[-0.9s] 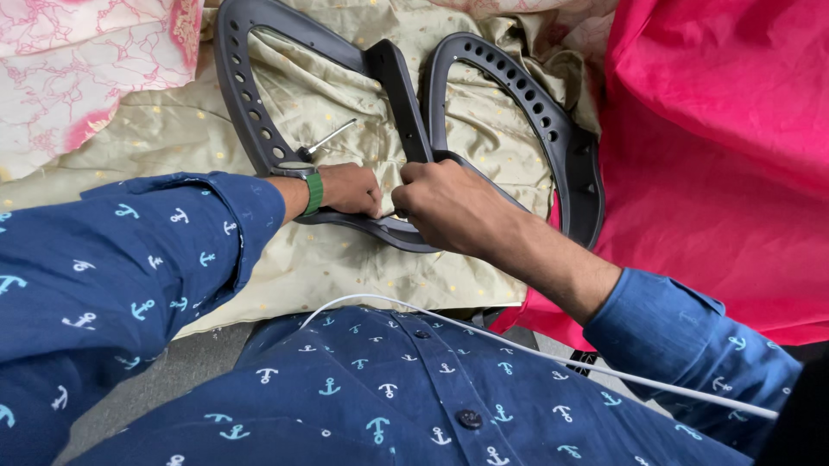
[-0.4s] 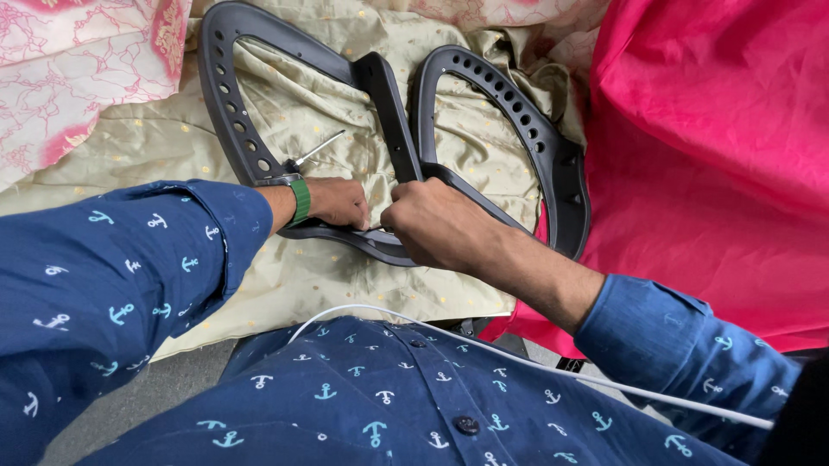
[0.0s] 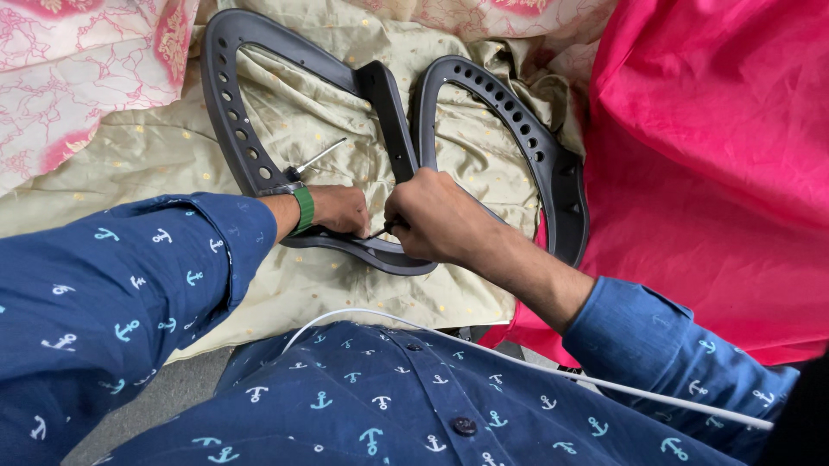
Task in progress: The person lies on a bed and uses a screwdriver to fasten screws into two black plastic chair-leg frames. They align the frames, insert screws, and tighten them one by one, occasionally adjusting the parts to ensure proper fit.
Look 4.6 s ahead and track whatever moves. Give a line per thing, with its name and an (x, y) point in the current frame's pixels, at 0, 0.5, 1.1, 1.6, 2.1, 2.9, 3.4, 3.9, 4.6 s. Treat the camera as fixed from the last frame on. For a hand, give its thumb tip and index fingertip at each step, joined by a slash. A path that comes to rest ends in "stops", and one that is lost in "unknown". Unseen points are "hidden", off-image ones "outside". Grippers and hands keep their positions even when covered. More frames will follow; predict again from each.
black-handled screwdriver: (387, 228) (389, 229) (380, 230) (390, 231) hidden hidden (412, 213) (408, 228) (421, 212)
left hand: (363, 236)/(361, 234) (367, 236)/(370, 235) (362, 233)/(367, 233) (368, 236)/(372, 235) (366, 234)/(365, 232) (377, 234)/(368, 237) (332, 181)/(344, 177) (191, 184)/(187, 182) (202, 206)/(192, 204)
right hand: (402, 226)/(400, 223) (410, 231)/(404, 219) (404, 228)/(408, 223) (409, 231)/(404, 226) (400, 226)/(397, 221) (390, 230)/(392, 211) (424, 227)/(423, 207) (398, 249)/(406, 244) (406, 227)/(411, 221)

